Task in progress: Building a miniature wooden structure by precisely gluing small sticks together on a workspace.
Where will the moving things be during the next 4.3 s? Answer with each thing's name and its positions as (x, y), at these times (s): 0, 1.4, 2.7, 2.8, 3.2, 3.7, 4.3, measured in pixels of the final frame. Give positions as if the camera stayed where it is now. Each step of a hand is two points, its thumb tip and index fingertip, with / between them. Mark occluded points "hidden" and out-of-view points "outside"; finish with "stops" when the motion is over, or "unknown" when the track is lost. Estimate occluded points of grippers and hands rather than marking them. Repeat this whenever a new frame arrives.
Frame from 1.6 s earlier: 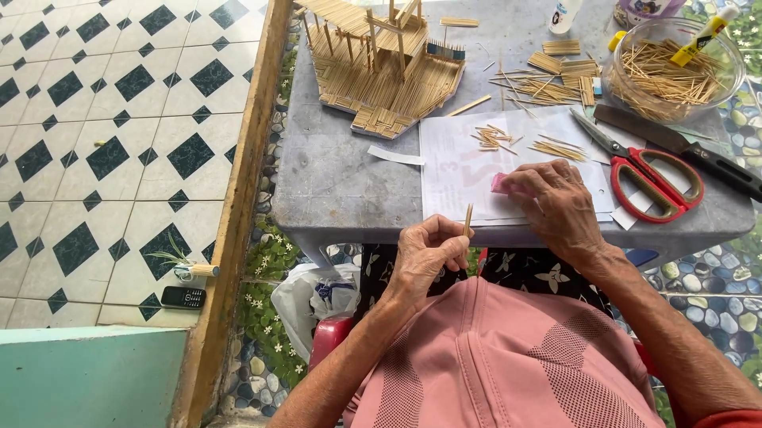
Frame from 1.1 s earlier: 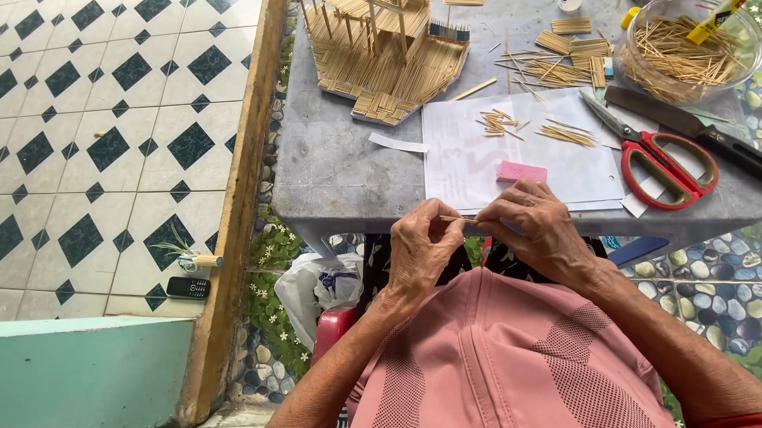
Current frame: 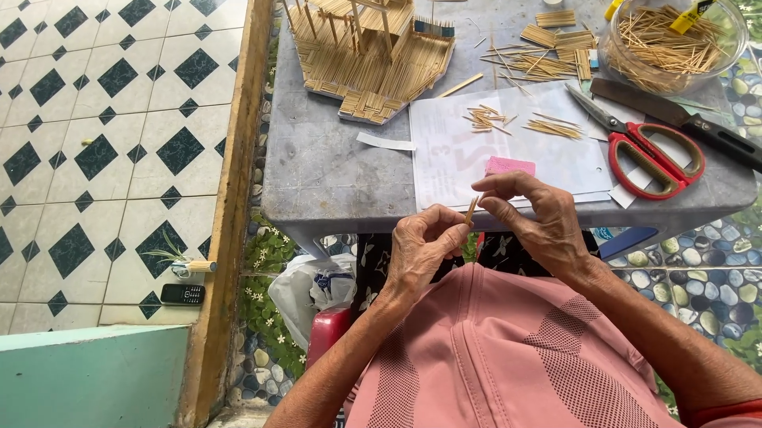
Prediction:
small bundle of toothpicks: (470, 213) (472, 215) (456, 204) (459, 215) (461, 208) (465, 210) (474, 221)
pink rectangular block: (511, 168) (511, 168) (456, 212) (469, 190) (489, 176) (500, 172) (509, 169)
right hand: (480, 199)/(476, 181) (483, 200)/(485, 200) (468, 213)/(456, 201) (480, 197)/(466, 184) (491, 194)/(476, 182) (494, 185)/(488, 168) (488, 195)/(484, 196)

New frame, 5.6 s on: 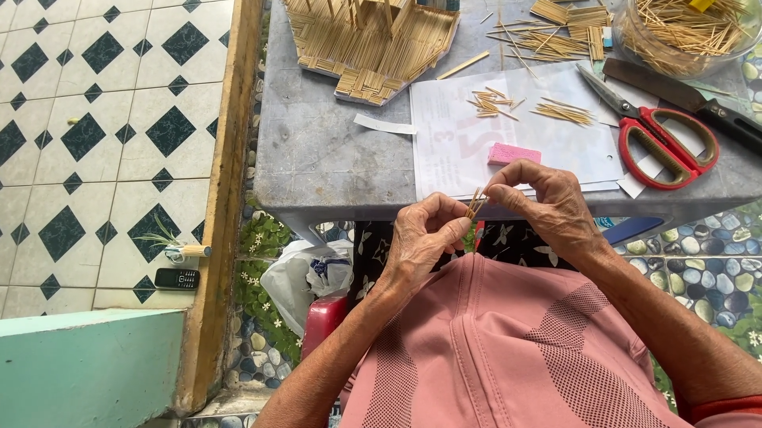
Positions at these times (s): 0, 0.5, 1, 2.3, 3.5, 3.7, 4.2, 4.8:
small bundle of toothpicks: (474, 206) (475, 205) (477, 205) (459, 200) (455, 192) stops
left hand: (470, 222)/(470, 216) (473, 221)/(471, 216) (474, 223)/(471, 216) (461, 219)/(460, 220) (457, 204)/(456, 207) stops
right hand: (490, 188)/(489, 193) (495, 178)/(487, 184) (489, 188)/(489, 184) outside outside outside outside (674, 4)/outside

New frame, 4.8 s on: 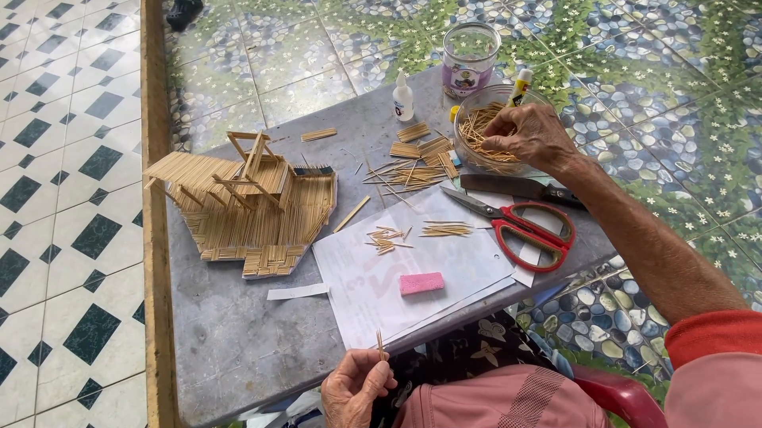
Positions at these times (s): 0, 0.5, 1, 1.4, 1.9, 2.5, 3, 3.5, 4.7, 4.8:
small bundle of toothpicks: (380, 345) (382, 345) (384, 335) (391, 352) (402, 370) (397, 361) (391, 364) (389, 357) (379, 356) (378, 361)
pink rectangular block: (421, 283) (421, 283) (421, 283) (421, 283) (421, 283) (421, 283) (421, 283) (413, 286) (390, 347) (398, 314)
single toothpick: hidden hidden (453, 245) (408, 361) (411, 379) hidden hidden hidden hidden hidden
left hand: (385, 362)/(387, 360) (386, 362)/(387, 361) (391, 353)/(393, 353) (396, 371)/(395, 373) (402, 390)/(402, 393) (399, 382)/(400, 379) (395, 380)/(397, 376) (392, 378)/(393, 373) (391, 382)/(388, 378) (390, 382)/(388, 379)
right hand: (482, 146)/(488, 135) (486, 128)/(490, 125) (468, 223)/(473, 223) (410, 344)/(420, 345) (414, 360)/(425, 358) (407, 365)/(398, 333) (401, 371)/(384, 343) (408, 328)/(394, 305) (401, 354)/(384, 347) (402, 338)/(390, 330)

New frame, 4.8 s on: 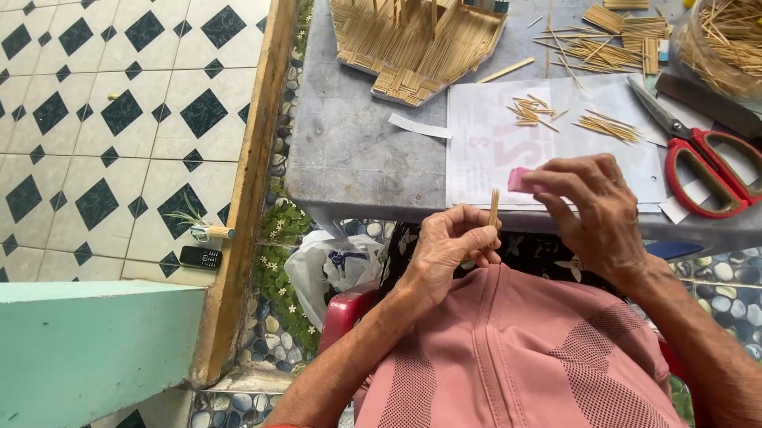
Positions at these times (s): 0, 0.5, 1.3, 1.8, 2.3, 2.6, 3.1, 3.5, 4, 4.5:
small bundle of toothpicks: (494, 208) (493, 215) (481, 199) (484, 200) (498, 223) (495, 218) (502, 224) (488, 210) (483, 204) (500, 216)
pink rectangular block: (524, 181) (495, 205) (517, 196) (507, 201) (505, 207) (499, 206) (556, 169) (556, 169) (546, 168) (563, 169)
left hand: (498, 230)/(494, 228) (499, 229)/(500, 227) (483, 219)/(486, 216) (487, 220)/(487, 218) (503, 231)/(502, 230) (499, 231)/(496, 229) (499, 238)/(499, 233) (499, 221)/(498, 214) (495, 219)/(494, 218) (509, 234)/(507, 232)
right hand: (531, 197)/(527, 181) (519, 207)/(506, 192) (517, 209)/(515, 185) (511, 217)/(505, 196) (528, 206)/(515, 193) (522, 210)/(510, 194) (521, 207)/(500, 198) (493, 226)/(489, 234) (539, 180)/(536, 163) (522, 210)/(498, 190)

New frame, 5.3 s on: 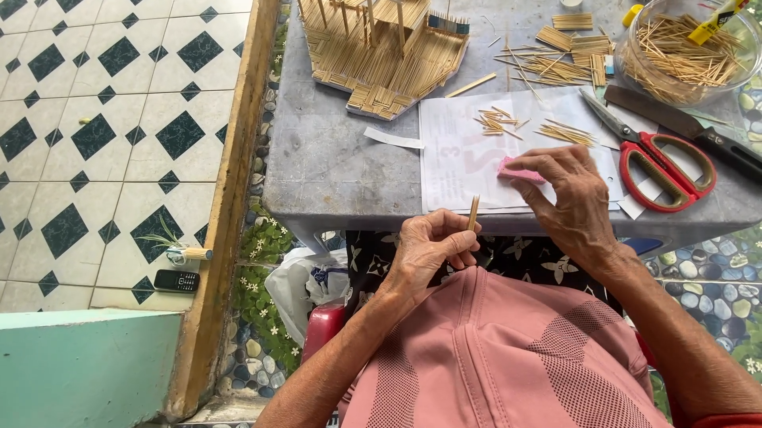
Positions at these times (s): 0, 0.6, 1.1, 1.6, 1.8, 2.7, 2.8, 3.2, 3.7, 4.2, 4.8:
small bundle of toothpicks: (473, 214) (464, 212) (469, 218) (476, 211) (480, 224) (463, 204) (467, 203) (467, 210) (466, 200) (465, 207) (474, 209)
pink rectangular block: (520, 170) (476, 194) (475, 203) (512, 170) (512, 170) (491, 190) (466, 210) (484, 187) (467, 207) (488, 183) (504, 178)
right hand: (510, 181)/(508, 167) (497, 202)/(477, 193) (494, 212)/(471, 206) (489, 201)/(485, 187) (477, 220)/(473, 219) (494, 202)/(486, 183) (486, 212)/(471, 196) (495, 199)/(481, 186) (485, 213)/(471, 203) (493, 200)/(481, 189) (498, 191)/(493, 180)

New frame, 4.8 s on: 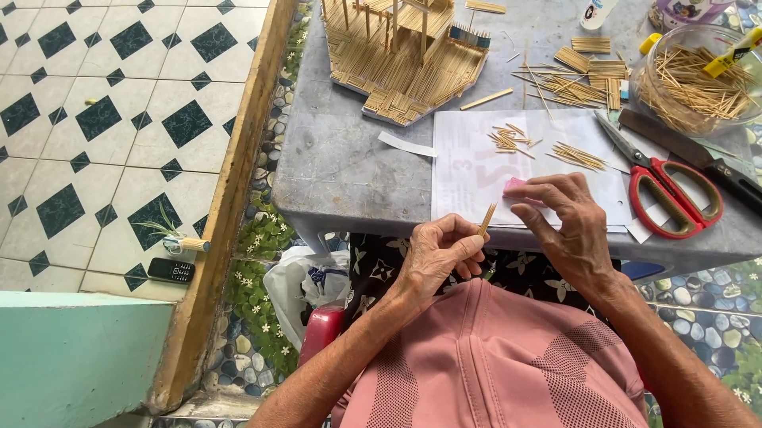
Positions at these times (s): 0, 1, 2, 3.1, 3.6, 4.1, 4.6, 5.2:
pink rectangular block: (520, 191) (524, 189) (490, 205) (478, 219) (511, 192) (509, 195) stops
right hand: (512, 205)/(508, 193) (510, 204)/(507, 200) (503, 215)/(491, 203) (495, 227)/(484, 215) (516, 206)/(508, 190) (513, 211)/(507, 191) (511, 208)/(512, 190) (507, 213)/(508, 191)

